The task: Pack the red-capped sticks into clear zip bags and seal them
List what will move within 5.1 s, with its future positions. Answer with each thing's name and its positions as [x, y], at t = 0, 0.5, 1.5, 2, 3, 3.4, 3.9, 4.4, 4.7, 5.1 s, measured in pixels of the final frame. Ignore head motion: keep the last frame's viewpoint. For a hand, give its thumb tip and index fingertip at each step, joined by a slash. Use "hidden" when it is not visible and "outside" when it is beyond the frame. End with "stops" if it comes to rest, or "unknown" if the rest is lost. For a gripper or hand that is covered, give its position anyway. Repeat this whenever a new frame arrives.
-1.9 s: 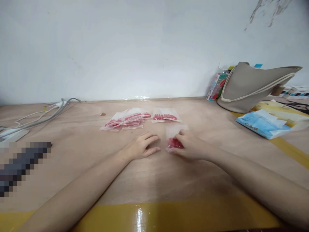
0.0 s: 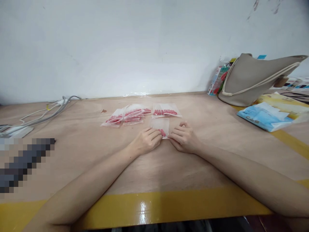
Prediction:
clear zip bag of red-capped sticks: [161, 128] [163, 128] [195, 98] [178, 110] [190, 109] stops
small stack of zip bags of red-capped sticks: [166, 111] [166, 111] [166, 111] [166, 111] [172, 109] stops
clear zip bag of red-capped sticks: hidden hidden hidden hidden [126, 115] [151, 118] [161, 125] [159, 124] [157, 124] [156, 124]
left hand: [162, 138]/[162, 139] [154, 136]/[151, 139] [155, 137]/[157, 137] [152, 131]/[150, 131] [130, 116]/[132, 112] [145, 125]/[153, 123] [158, 136]/[160, 130] [157, 134]/[160, 134] [160, 133]/[161, 134] [160, 134]/[160, 136]
right hand: [170, 137]/[171, 139] [177, 134]/[178, 138] [198, 96]/[203, 100] [180, 116]/[179, 114] [175, 117]/[170, 116] [171, 125]/[168, 121] [172, 131]/[171, 134] [169, 131]/[169, 133] [162, 133]/[161, 134] [161, 134]/[162, 135]

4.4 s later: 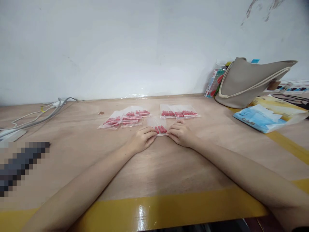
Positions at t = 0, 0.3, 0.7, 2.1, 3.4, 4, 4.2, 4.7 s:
clear zip bag of red-capped sticks: [157, 126] [155, 126] [154, 126] [165, 118] [178, 112] stops
clear zip bag of red-capped sticks: hidden hidden hidden [132, 117] [150, 121] [153, 127] stops
left hand: [156, 136]/[158, 136] [158, 135]/[159, 136] [159, 136]/[159, 138] [139, 126]/[138, 117] [153, 127]/[152, 129] [157, 138]/[158, 135] [159, 136]/[160, 135] [159, 135]/[158, 138]
right hand: [167, 133]/[167, 136] [160, 135]/[160, 136] [159, 136]/[161, 137] [178, 120]/[179, 119] [170, 128]/[169, 122] [164, 132]/[165, 136] [163, 133]/[164, 135] [161, 135]/[162, 137]

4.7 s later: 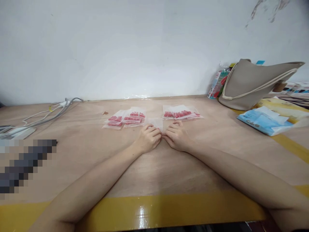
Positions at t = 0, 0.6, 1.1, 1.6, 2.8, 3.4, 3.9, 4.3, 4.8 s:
clear zip bag of red-capped sticks: [154, 126] [156, 128] [162, 129] [161, 117] [174, 113] stops
clear zip bag of red-capped sticks: hidden hidden hidden hidden [140, 115] [156, 125] stops
left hand: [162, 135]/[160, 138] [153, 136]/[153, 138] [143, 135]/[144, 134] [142, 122]/[141, 116] [147, 116]/[147, 119] [156, 136]/[160, 132] [158, 134]/[160, 133] [162, 133]/[161, 135] [158, 133]/[157, 134]
right hand: [164, 135]/[164, 137] [169, 132]/[169, 135] [179, 131]/[176, 130] [172, 120]/[172, 120] [176, 123]/[174, 119] [169, 130]/[168, 131] [168, 130]/[168, 134] [163, 132]/[163, 134] [167, 130]/[168, 132]

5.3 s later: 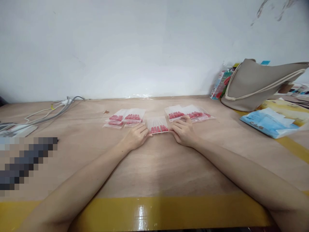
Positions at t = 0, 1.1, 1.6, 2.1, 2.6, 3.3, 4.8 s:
clear zip bag of red-capped sticks: [158, 126] [179, 111] [177, 113] [177, 113] [177, 113] [177, 113] hidden
clear zip bag of red-capped sticks: [134, 115] [134, 116] [145, 119] [156, 122] [156, 122] [156, 123] [163, 112]
left hand: [153, 133]/[147, 136] [135, 124]/[136, 117] [146, 124]/[150, 121] [156, 134]/[158, 127] [158, 133]/[161, 129] [164, 130]/[162, 133] [140, 127]/[138, 118]
right hand: [171, 129]/[172, 132] [190, 111]/[187, 110] [175, 124]/[175, 121] [167, 128]/[168, 130] [167, 128]/[169, 131] [166, 129]/[168, 131] [173, 117]/[170, 118]

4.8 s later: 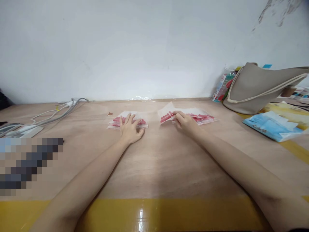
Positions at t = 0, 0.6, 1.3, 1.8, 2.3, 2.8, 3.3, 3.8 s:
clear zip bag of red-capped sticks: [138, 120] [149, 124] [156, 127] stops
left hand: [143, 128]/[142, 120] [153, 132]/[156, 128] [159, 138]/[163, 131] [158, 138]/[162, 132] [154, 136]/[155, 136] [159, 134]/[160, 135] [159, 134]/[158, 136] [148, 136]/[147, 138]
right hand: [176, 119]/[173, 121] [170, 130]/[170, 128] [167, 133]/[168, 136] [167, 131]/[168, 134] [167, 130]/[167, 133] [162, 132]/[164, 135] [163, 132]/[164, 135] [166, 132]/[167, 135]

